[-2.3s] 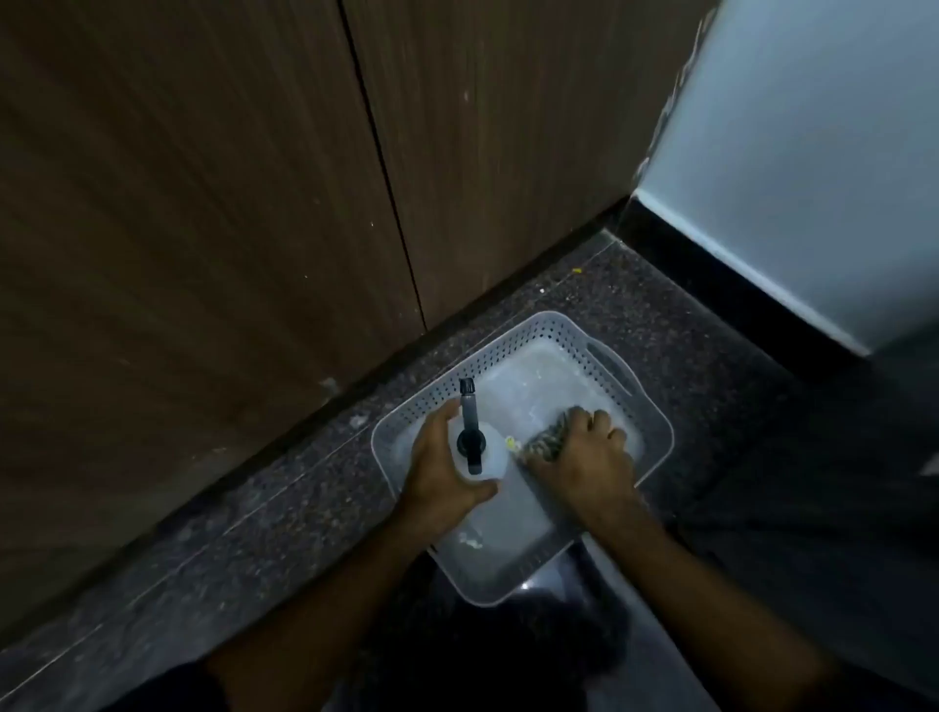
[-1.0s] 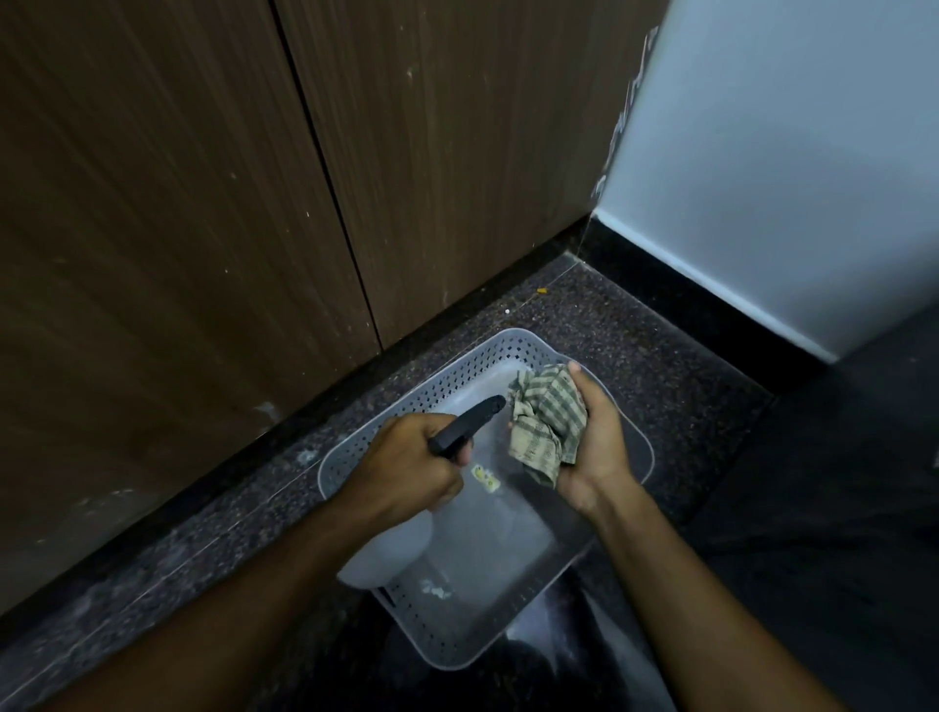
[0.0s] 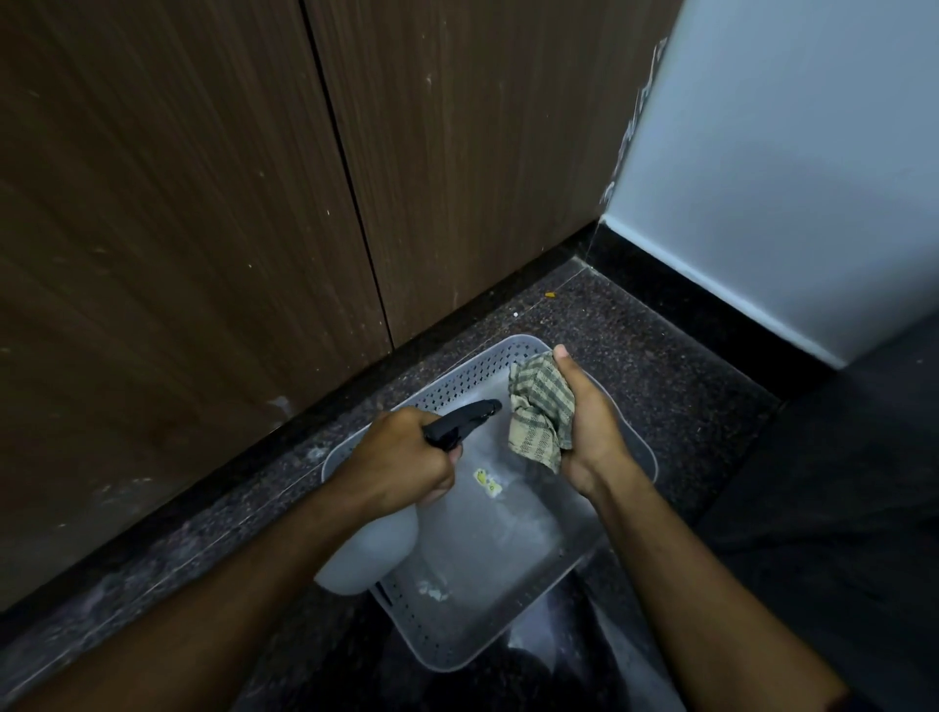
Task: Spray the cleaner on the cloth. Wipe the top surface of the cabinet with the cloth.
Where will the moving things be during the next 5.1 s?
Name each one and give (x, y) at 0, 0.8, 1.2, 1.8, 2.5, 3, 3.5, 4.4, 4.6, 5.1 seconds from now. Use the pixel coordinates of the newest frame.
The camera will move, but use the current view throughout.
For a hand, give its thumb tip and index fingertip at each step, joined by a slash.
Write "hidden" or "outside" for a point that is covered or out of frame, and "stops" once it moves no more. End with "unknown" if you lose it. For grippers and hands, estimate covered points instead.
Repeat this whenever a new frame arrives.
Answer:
white spray bottle with black trigger: (379, 534) (367, 539) (360, 541) (364, 521) (433, 452) stops
green checked cloth: (540, 410) (534, 409) (535, 410) (534, 413) (540, 405) (615, 354) hidden hidden hidden hidden
left hand: (435, 483)/(438, 473) (434, 485)/(450, 477) (426, 495)/(449, 488) (436, 470)/(437, 462) (472, 424)/(449, 399) (427, 512)/(403, 414) unknown
right hand: (544, 350)/(518, 374) (537, 350)/(514, 373) (539, 353)/(515, 376) (541, 355)/(515, 379) (551, 343)/(520, 367) (638, 293)/(583, 306) unknown

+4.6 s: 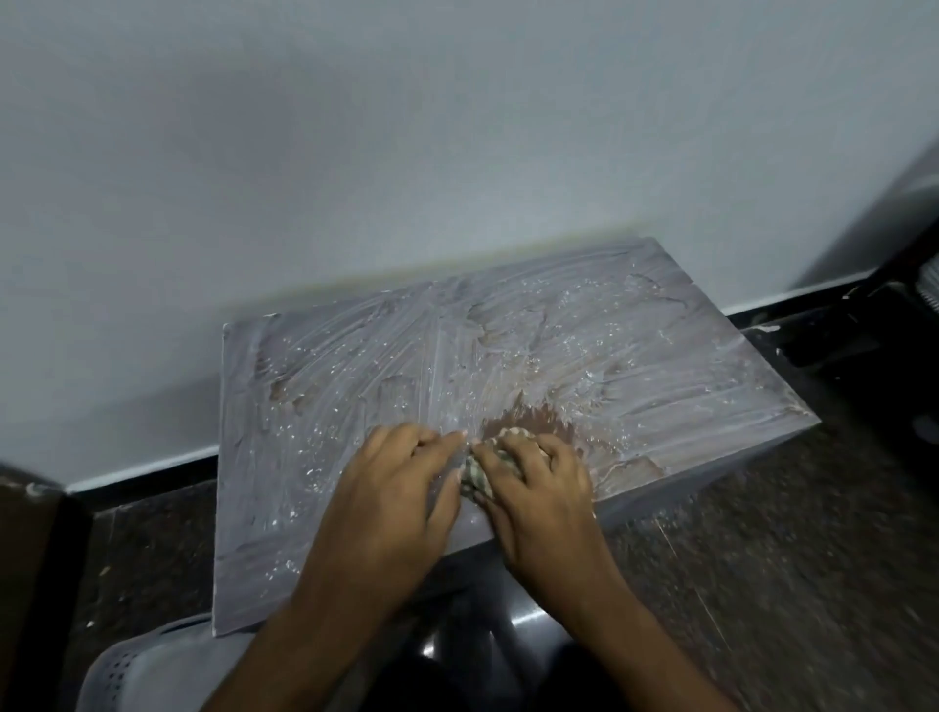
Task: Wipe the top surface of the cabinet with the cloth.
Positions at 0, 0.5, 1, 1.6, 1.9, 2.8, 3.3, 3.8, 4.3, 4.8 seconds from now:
green checked cloth: (490, 461) (492, 479) (507, 441) (470, 456) (542, 435) (591, 410) (490, 416) (431, 504) (382, 523) (311, 554)
left hand: (458, 476)/(459, 439) (465, 507)/(456, 465) (433, 535)/(429, 497) (441, 519)/(434, 476) (471, 520)/(463, 479) (502, 516)/(495, 469) (428, 514)/(421, 469) (402, 531)/(393, 486) (357, 547)/(366, 500) (277, 575)/(285, 529)
right hand: (481, 490)/(480, 449) (508, 498)/(492, 444) (518, 457)/(511, 413) (475, 470)/(473, 428) (554, 451)/(554, 409) (605, 429)/(606, 395) (496, 428)/(496, 385) (453, 526)/(435, 478) (402, 551)/(374, 508) (339, 568)/(304, 528)

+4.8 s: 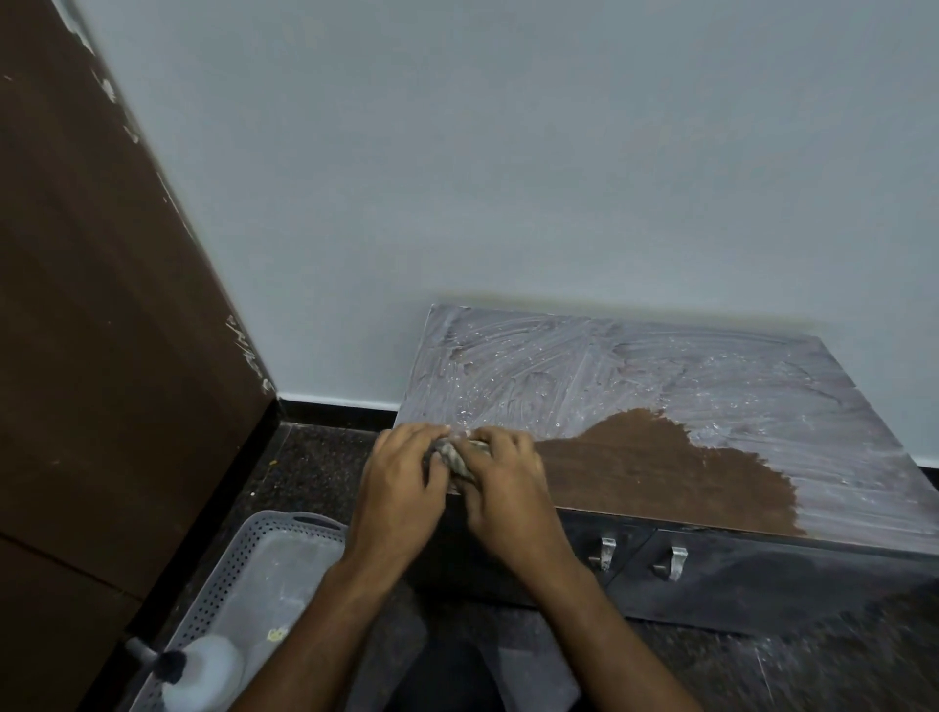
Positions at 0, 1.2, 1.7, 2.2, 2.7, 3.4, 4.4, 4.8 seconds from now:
green checked cloth: (455, 458) (439, 443) (440, 438) (425, 424) (415, 424) (389, 436) (416, 434) (424, 396)
left hand: (435, 455)/(445, 433) (383, 457)/(394, 441) (380, 442)/(394, 425) (391, 437)/(410, 422) (363, 441)/(397, 425) (357, 417)/(388, 434) (389, 401)/(408, 397) (393, 386)/(417, 388)
right hand: (469, 477)/(456, 439) (445, 454)/(435, 428) (449, 442)/(431, 416) (435, 432)/(426, 405) (422, 423)/(411, 397) (403, 445)/(385, 417) (433, 438)/(411, 407) (439, 401)/(422, 375)

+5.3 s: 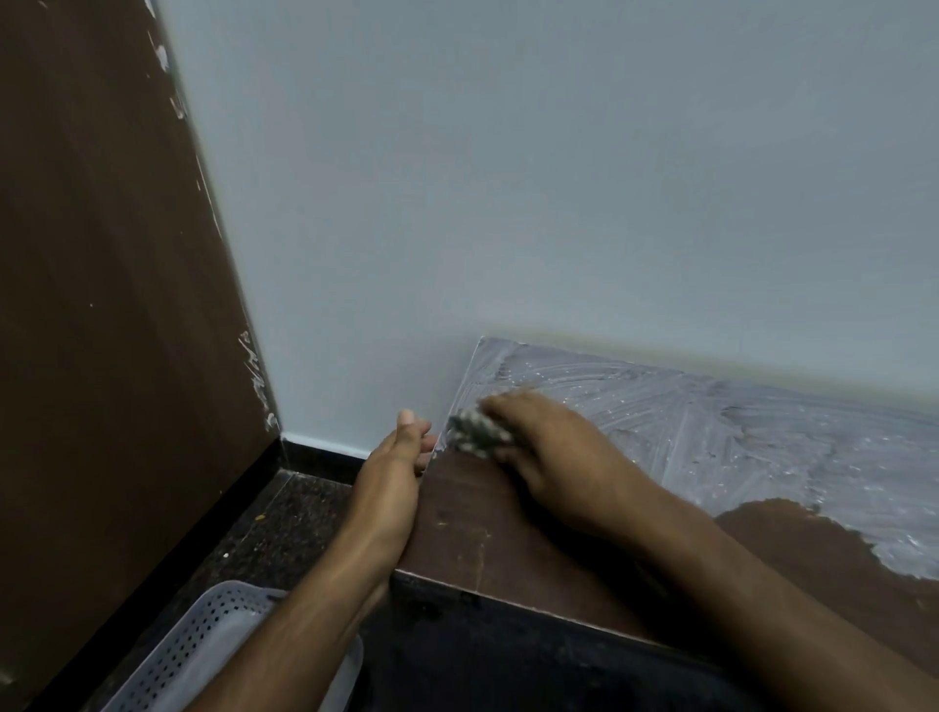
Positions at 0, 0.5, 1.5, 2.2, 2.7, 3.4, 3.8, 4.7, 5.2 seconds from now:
green checked cloth: (478, 432) (467, 407) (477, 404) (445, 452) (484, 360) (486, 338) (492, 403) (560, 460) (663, 442)
left hand: (404, 407)/(436, 418) (401, 379)/(445, 406) (413, 363)/(457, 388) (412, 386)/(433, 382) (447, 373)/(451, 362) (451, 386)/(458, 373) (462, 389)/(478, 368) (525, 413)/(544, 413) (585, 426)/(601, 414)
right hand: (497, 445)/(477, 403) (488, 417)/(472, 384) (499, 418)/(479, 381) (483, 458)/(437, 421) (501, 372)/(486, 345) (513, 347)/(490, 327) (517, 424)/(491, 379) (585, 479)/(556, 422) (691, 461)/(669, 415)

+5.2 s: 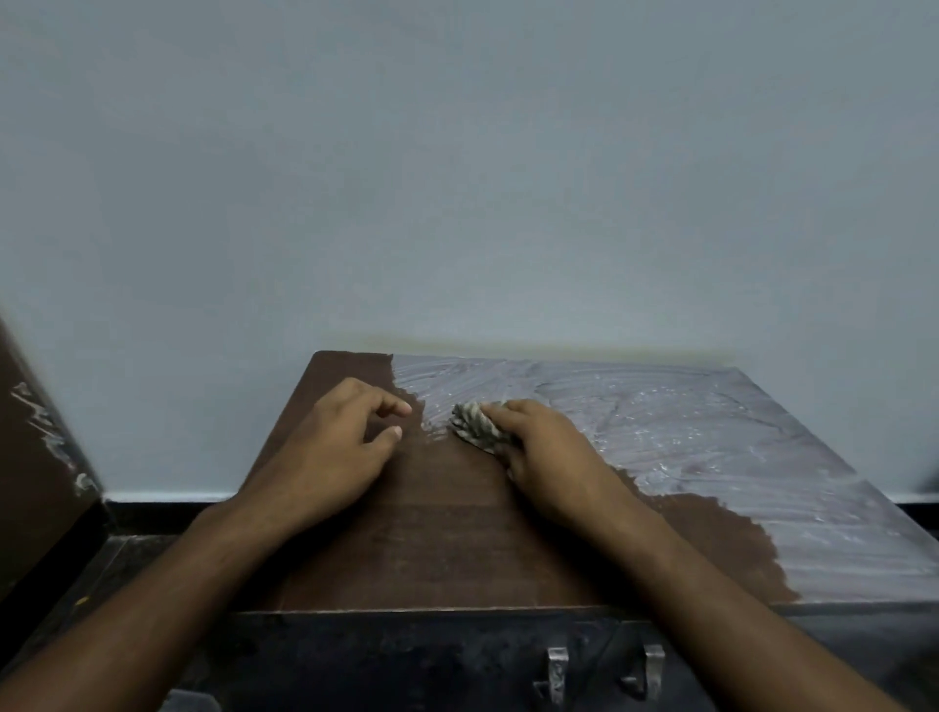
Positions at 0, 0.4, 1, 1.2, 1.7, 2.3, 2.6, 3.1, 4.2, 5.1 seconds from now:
green checked cloth: (478, 426) (522, 429) (536, 450) (537, 475) (515, 473) (299, 511) (303, 417) (315, 384) (152, 601) (377, 488)
left hand: (400, 423)/(413, 410) (406, 430)/(420, 417) (447, 448)/(460, 437) (450, 450)/(464, 436) (415, 436)/(429, 423) (292, 412)/(310, 396) (241, 388)/(261, 373) (268, 383)/(287, 373) (219, 396)/(251, 392) (312, 417)/(333, 404)
right hand: (500, 438)/(482, 400) (545, 443)/(525, 404) (555, 473)/(539, 425) (564, 493)/(540, 444) (543, 492)/(509, 447) (330, 518)/(295, 484) (322, 433)/(302, 395) (334, 401)/(308, 373) (203, 597)/(149, 557) (396, 506)/(367, 456)

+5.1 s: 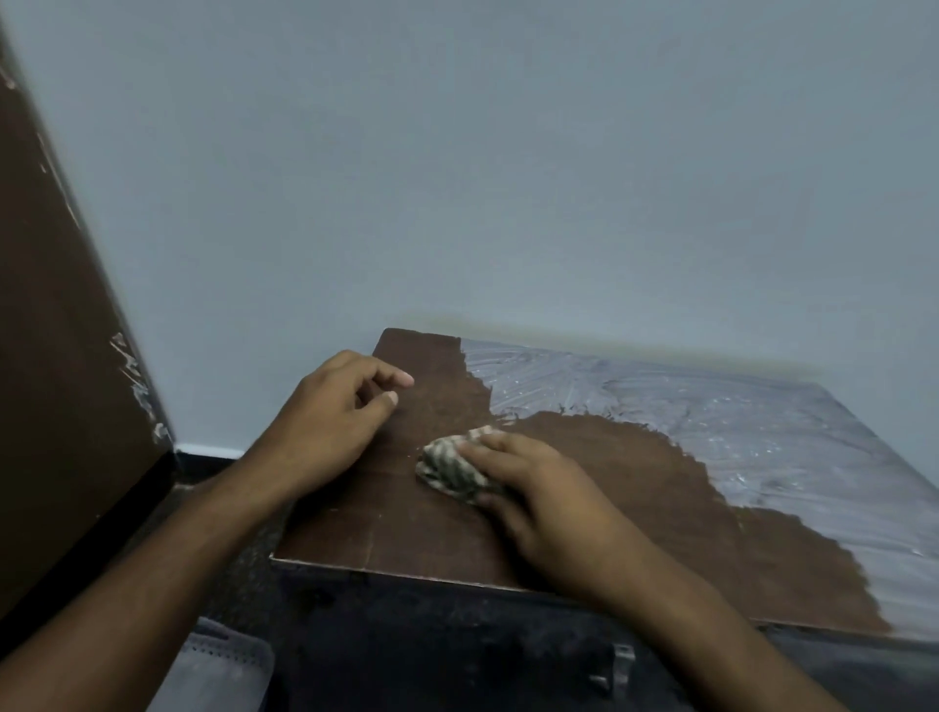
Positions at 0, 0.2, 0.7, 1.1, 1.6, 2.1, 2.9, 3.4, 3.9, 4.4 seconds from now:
green checked cloth: (456, 465) (521, 484) (595, 525) (758, 562) (706, 495) (716, 453) (663, 417) (636, 401) (617, 397) (548, 392)
left hand: (394, 390)/(415, 380) (428, 402)/(447, 395) (488, 406)/(507, 400) (510, 419)/(530, 414) (587, 436)/(605, 429) (615, 451)/(632, 444) (590, 437)/(600, 424) (556, 420)/(566, 406) (522, 409)/(524, 382) (512, 397)/(508, 367)
right hand: (474, 484)/(447, 433) (557, 509)/(517, 458) (640, 553)/(594, 482) (797, 610)/(754, 535) (743, 531)/(700, 473) (748, 473)/(718, 424) (687, 430)/(664, 395) (650, 412)/(634, 384) (627, 408)/(611, 382) (568, 408)/(549, 380)

